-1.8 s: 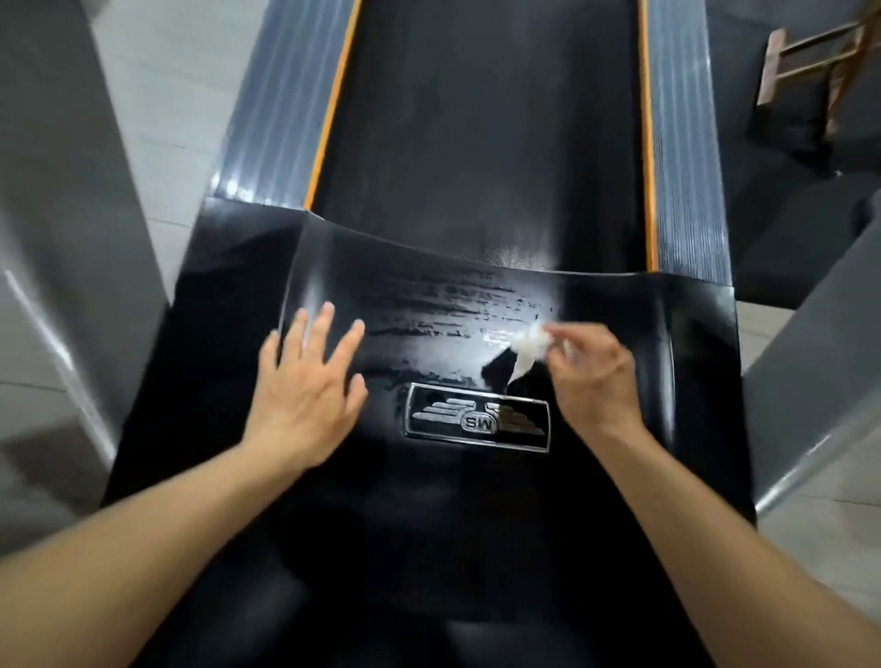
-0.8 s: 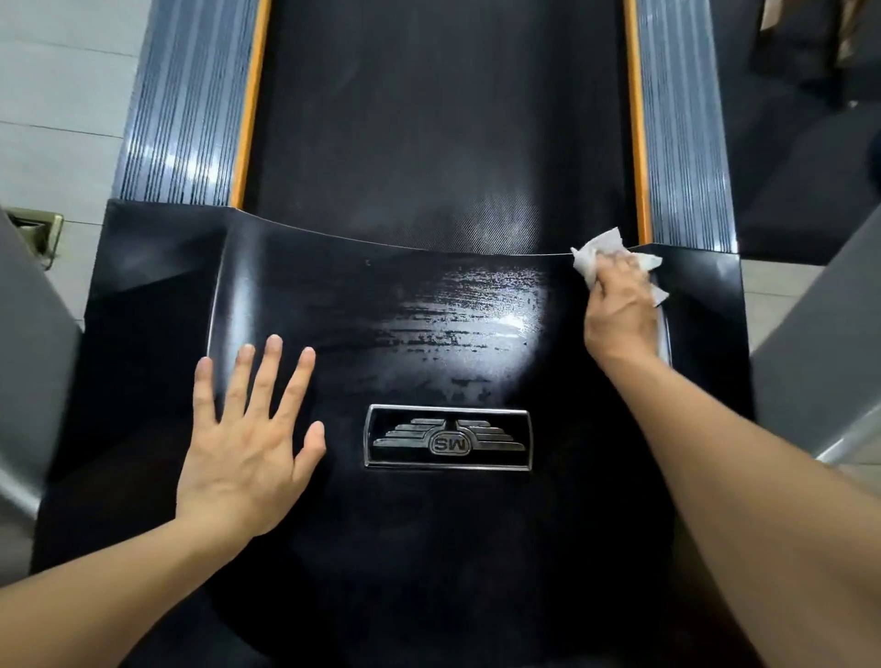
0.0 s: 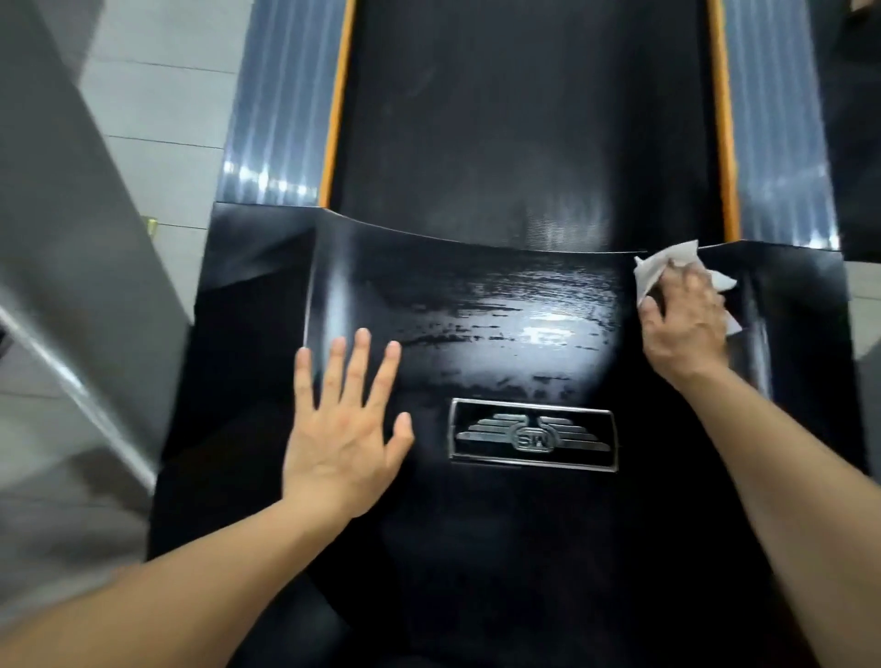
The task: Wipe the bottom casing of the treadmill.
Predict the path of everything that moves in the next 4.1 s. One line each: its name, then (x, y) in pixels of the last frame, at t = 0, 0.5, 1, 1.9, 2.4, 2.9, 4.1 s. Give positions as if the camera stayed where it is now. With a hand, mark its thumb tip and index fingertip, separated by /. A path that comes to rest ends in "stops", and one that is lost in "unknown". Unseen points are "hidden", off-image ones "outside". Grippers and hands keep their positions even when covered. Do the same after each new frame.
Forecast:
white cleaning wipe: (680, 275) (347, 229) (369, 323) (459, 344) (671, 541) (633, 600) (544, 361)
left hand: (402, 414)/(386, 346) (309, 441)/(289, 380) (288, 438)/(285, 384) (323, 478)/(332, 419) (343, 507)/(364, 441) (358, 521)/(366, 454) (396, 510)/(398, 443)
right hand: (643, 298)/(659, 273) (342, 255)/(338, 213) (370, 364)/(369, 318) (450, 383)/(468, 337) (630, 566)/(677, 530) (610, 652)/(640, 591) (537, 406)/(549, 351)

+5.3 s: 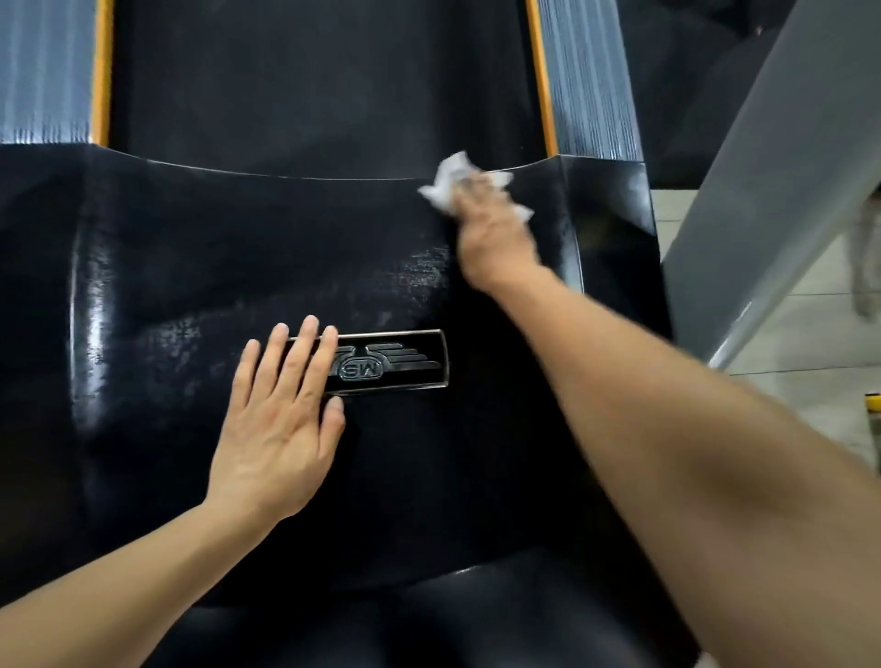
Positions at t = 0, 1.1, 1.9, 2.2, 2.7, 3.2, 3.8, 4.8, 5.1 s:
white cleaning wipe: (465, 187) (543, 201) (198, 399) (151, 359) (62, 202) (11, 144) outside outside outside
left hand: (333, 399)/(323, 334) (426, 388)/(425, 328) (77, 455)/(68, 389) (38, 464)/(32, 403) outside outside outside outside outside
right hand: (472, 217)/(456, 182) (544, 250)/(539, 208) (208, 449)/(187, 395) (162, 411)/(150, 357) (45, 237)/(59, 186) (9, 186)/outside outside outside outside

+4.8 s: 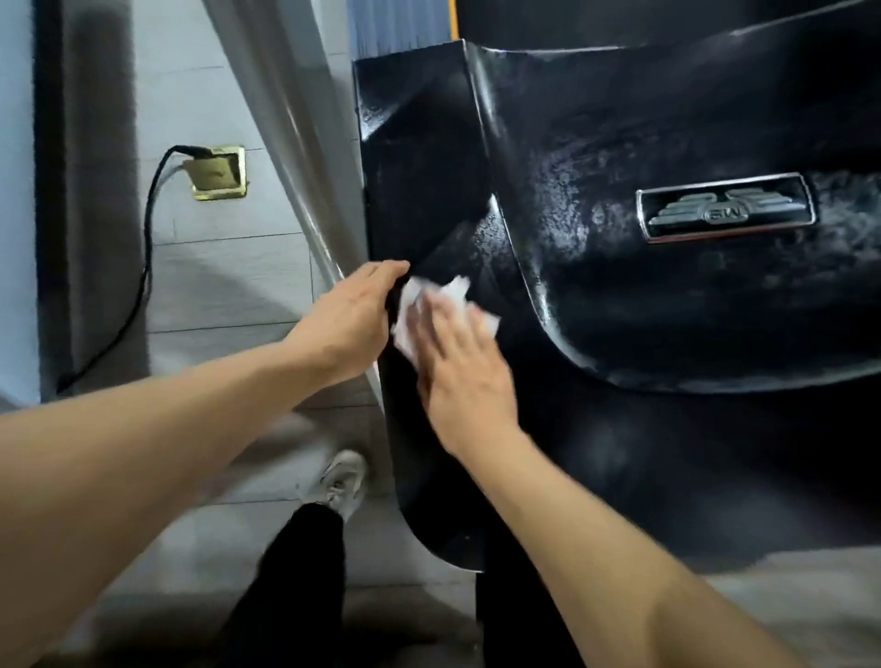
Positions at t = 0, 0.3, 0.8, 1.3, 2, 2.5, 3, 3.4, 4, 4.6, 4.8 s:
white cleaning wipe: (436, 314) (460, 289) (531, 335) (574, 411) (623, 411) (652, 404) (711, 426) (792, 522) (814, 434) (820, 390) outside
left hand: (368, 303)/(400, 258) (376, 277)/(424, 241) (415, 323)/(471, 286) (450, 401)/(502, 355) (501, 407)/(559, 374) (546, 411)/(599, 374) (628, 402)/(669, 356) (646, 390)/(679, 338) (643, 389)/(673, 338) (718, 393)/(755, 350) (757, 394)/(811, 354)
right hand: (430, 364)/(426, 304) (430, 333)/(447, 277) (488, 363)/(526, 322) (525, 425)/(573, 395) (573, 416)/(629, 393) (593, 410)/(646, 380) (669, 438)/(697, 405) (782, 508)/(794, 496) (784, 444)/(816, 404) (785, 405)/(805, 363) outside

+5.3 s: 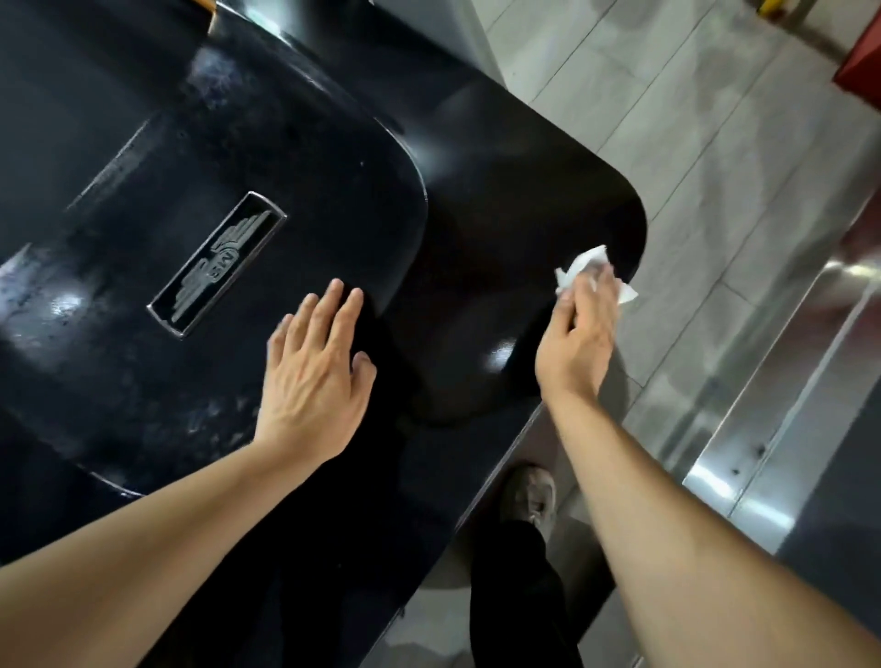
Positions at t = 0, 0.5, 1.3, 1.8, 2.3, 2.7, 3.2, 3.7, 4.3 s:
white cleaning wipe: (592, 275) (532, 203) (435, 136) (373, 110) (331, 71) (309, 34) outside outside (301, 1)
left hand: (357, 353)/(347, 294) (398, 282)/(373, 232) (389, 229)/(356, 189) (389, 227)/(356, 191) (390, 225)/(357, 193) (267, 150)/(233, 133) (265, 151)/(231, 126) stops
right hand: (569, 291)/(579, 262) (519, 226)/(516, 193) (429, 162)/(403, 137) (377, 135)/(351, 123) (348, 92)/(320, 76) (323, 53)/(305, 34) (307, 1)/outside outside (318, 25)/(299, 11)

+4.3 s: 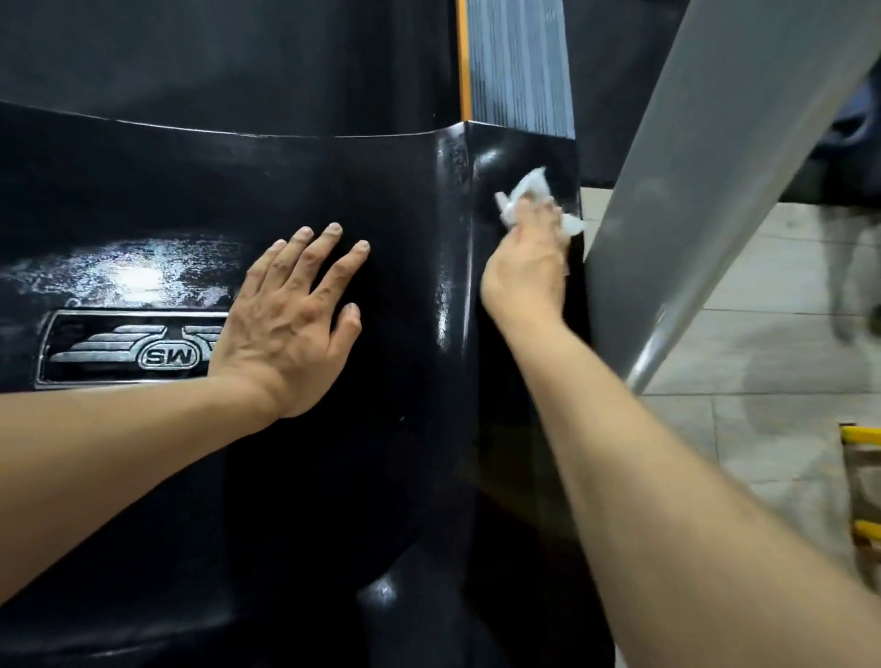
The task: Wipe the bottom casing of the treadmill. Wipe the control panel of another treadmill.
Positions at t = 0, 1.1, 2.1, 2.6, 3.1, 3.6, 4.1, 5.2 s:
white cleaning wipe: (534, 204) outside hidden hidden hidden hidden hidden hidden
left hand: (353, 305)/(357, 242) outside unknown
right hand: (524, 236)/(525, 202) outside unknown

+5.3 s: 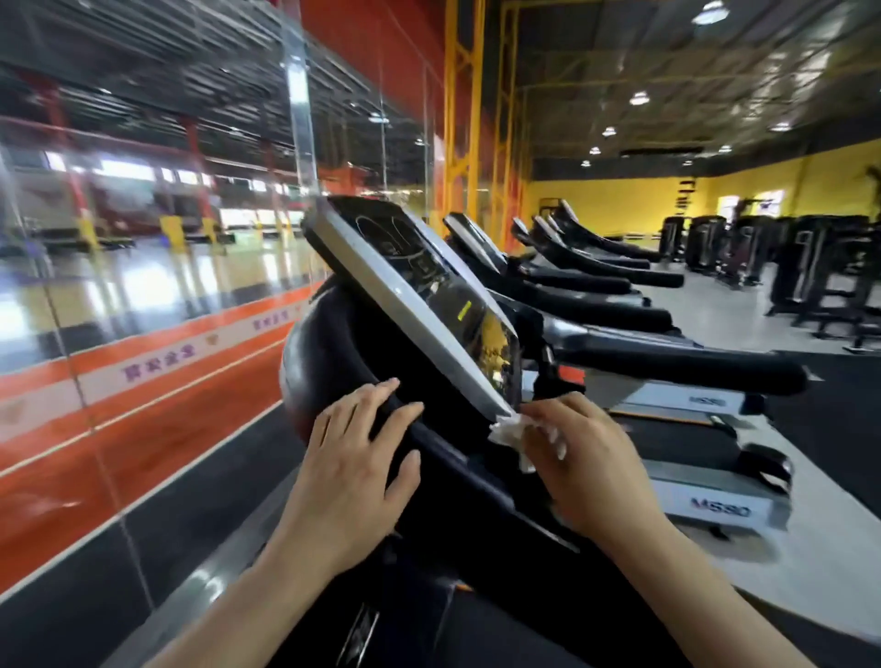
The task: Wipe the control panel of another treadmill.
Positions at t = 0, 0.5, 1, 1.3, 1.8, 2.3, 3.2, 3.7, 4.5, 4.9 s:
white cleaning wipe: (522, 435) (451, 313) (405, 180) (366, 202) (383, 216) (390, 226) (313, 211) (373, 272) (444, 303) (433, 265)
left hand: (411, 454)/(412, 411) (383, 299)/(378, 265) (388, 308)/(390, 253) (391, 313)/(396, 253) (393, 320)/(400, 254) (393, 324)/(400, 255) (369, 306)/(362, 257) (355, 308)/(359, 288) (394, 305)/(391, 265) (397, 312)/(393, 264)
right hand: (525, 435)/(520, 416) (460, 299)/(452, 296) (410, 178)/(410, 179) (375, 212)/(367, 215) (397, 224)/(383, 206) (404, 235)/(388, 219) (331, 207)/(306, 195) (386, 297)/(362, 256) (440, 321)/(422, 293) (425, 275)/(414, 251)

